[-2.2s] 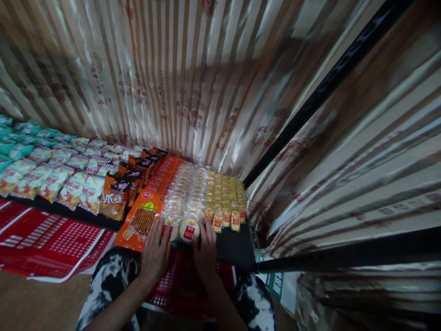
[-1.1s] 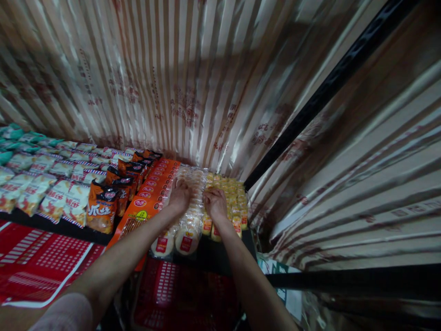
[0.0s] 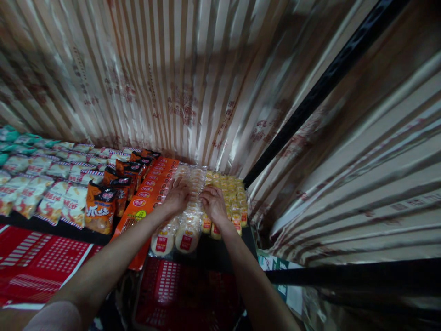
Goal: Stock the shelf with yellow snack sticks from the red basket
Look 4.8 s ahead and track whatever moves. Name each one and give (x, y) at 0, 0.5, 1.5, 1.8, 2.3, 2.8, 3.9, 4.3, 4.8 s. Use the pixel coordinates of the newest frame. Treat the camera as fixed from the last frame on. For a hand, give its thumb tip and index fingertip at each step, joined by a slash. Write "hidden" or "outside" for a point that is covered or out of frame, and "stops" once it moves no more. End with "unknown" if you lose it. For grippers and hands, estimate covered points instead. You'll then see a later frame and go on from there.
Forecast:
left hand: (188, 196)/(190, 195) (188, 196)/(190, 196) (186, 200)/(190, 199) (186, 200)/(189, 200) (187, 199)/(189, 197) (184, 209)/(186, 209) (182, 216)/(185, 212) (181, 214)/(186, 211) (181, 221)/(185, 217)
right hand: (202, 198)/(198, 198) (200, 198)/(198, 200) (201, 203)/(199, 204) (203, 203)/(199, 205) (203, 203)/(200, 202) (198, 213)/(197, 212) (200, 219)/(196, 219) (200, 220)/(197, 220) (200, 216)/(197, 217)

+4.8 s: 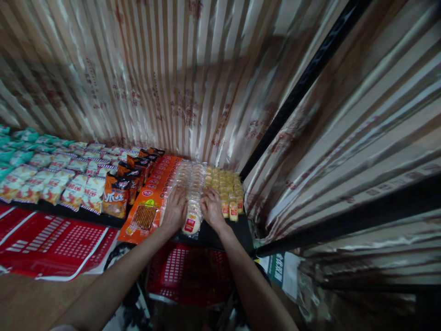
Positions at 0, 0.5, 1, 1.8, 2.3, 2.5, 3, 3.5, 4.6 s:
left hand: (186, 205)/(189, 203) (188, 238)/(197, 226) (190, 240)/(197, 227) (191, 239)/(197, 225) (186, 241)/(194, 227) (173, 233)/(180, 221) (163, 188)/(165, 186) (173, 177)/(172, 180) (171, 182)/(170, 186)
right hand: (202, 202)/(199, 203) (202, 202)/(200, 204) (201, 208)/(200, 209) (201, 220)/(196, 214) (197, 235)/(191, 225) (196, 236)/(189, 227) (191, 198)/(186, 194) (186, 182)/(184, 182) (184, 184)/(181, 185)

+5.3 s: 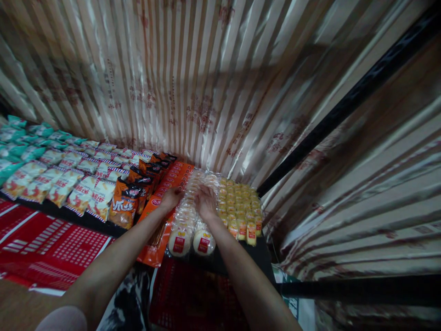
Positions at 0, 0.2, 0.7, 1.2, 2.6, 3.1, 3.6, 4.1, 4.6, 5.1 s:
left hand: (183, 193)/(182, 197) (182, 194)/(179, 201) (182, 200)/(183, 200) (179, 200)/(178, 203) (178, 212)/(175, 213) (177, 212)/(175, 215) unknown
right hand: (197, 197)/(195, 194) (196, 199)/(194, 198) (194, 202)/(192, 202) (195, 202)/(192, 200) (195, 206)/(192, 204) (195, 211)/(193, 212) (195, 211)/(192, 210) (193, 216)/(191, 219) stops

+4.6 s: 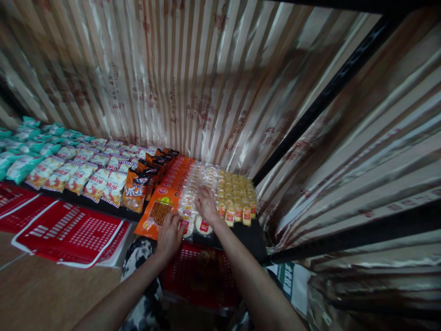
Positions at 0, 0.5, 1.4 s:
left hand: (182, 222)/(183, 219) (187, 234)/(187, 223) (188, 227)/(188, 215)

